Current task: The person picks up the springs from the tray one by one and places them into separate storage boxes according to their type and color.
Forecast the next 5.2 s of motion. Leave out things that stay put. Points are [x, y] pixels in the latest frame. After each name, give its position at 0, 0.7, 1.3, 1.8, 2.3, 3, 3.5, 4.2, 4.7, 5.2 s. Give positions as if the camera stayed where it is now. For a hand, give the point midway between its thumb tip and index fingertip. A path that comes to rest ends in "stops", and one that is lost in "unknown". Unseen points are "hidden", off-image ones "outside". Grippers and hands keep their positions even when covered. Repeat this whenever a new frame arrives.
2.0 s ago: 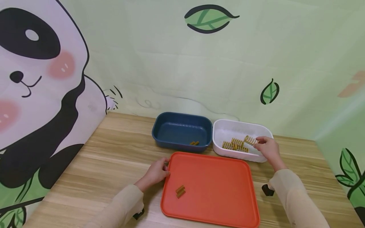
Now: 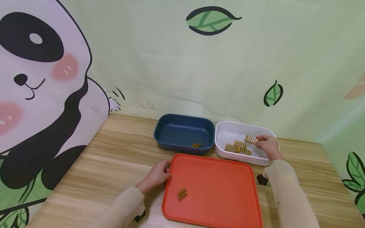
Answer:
right hand: [248, 139] [245, 140] [246, 139] [246, 137] [246, 136] [238, 137] [231, 139] [221, 144] [215, 149] [213, 153]

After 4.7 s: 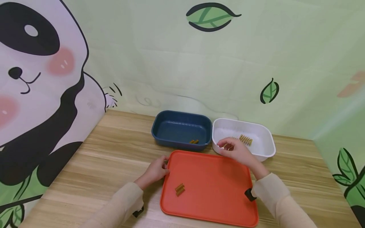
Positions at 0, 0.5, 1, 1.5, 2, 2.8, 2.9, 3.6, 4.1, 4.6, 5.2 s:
right hand: [213, 145] [211, 149] [204, 156] [200, 161] [195, 165] [185, 172] [184, 173] [179, 177] [179, 179] [179, 181] [181, 184]

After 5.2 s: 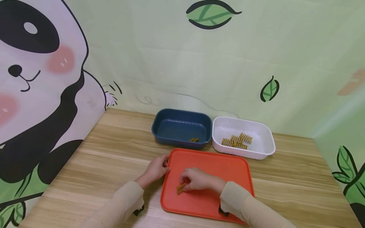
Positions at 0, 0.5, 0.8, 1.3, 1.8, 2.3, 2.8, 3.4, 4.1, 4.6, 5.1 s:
small yellow spring: [181, 186] [181, 188] [182, 187] [182, 184] [182, 180] [183, 173] [186, 164] [189, 153] [191, 146] [192, 142] [191, 139]
small yellow spring: [181, 191] [181, 191] [181, 191] [189, 211] stops
right hand: [181, 182] [181, 183] [181, 182] [180, 178] [181, 173] [182, 167] [184, 160] [187, 149] [189, 143] [190, 140] [190, 136]

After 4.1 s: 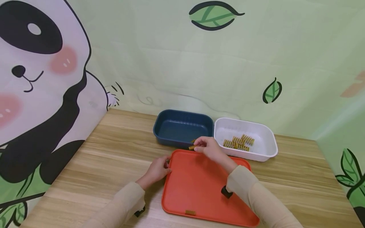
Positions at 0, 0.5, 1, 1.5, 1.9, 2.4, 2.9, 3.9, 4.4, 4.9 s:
small yellow spring: [193, 147] [193, 143] [193, 140] [193, 138] [193, 136] [193, 134] [192, 132] [189, 132] [187, 134] [188, 136]
right hand: [191, 144] [192, 141] [191, 137] [191, 135] [192, 134] [191, 132] [190, 130] [188, 130] [186, 131] [186, 132]

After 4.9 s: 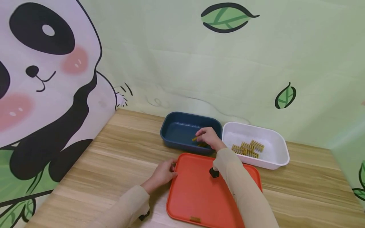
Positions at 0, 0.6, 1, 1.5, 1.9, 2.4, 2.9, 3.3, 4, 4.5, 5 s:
right hand: [193, 135] [193, 138] [193, 137] [192, 137] [190, 139] [191, 137] [192, 136] [194, 136] [194, 142] [193, 151] [192, 160]

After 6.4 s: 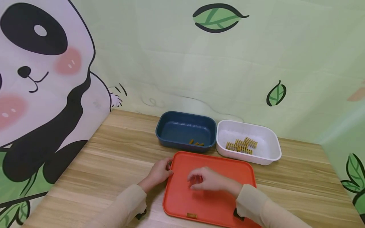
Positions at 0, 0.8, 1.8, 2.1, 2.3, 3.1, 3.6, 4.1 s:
right hand: [187, 179] [187, 188] [188, 200] [189, 203] [189, 204] [190, 209] stops

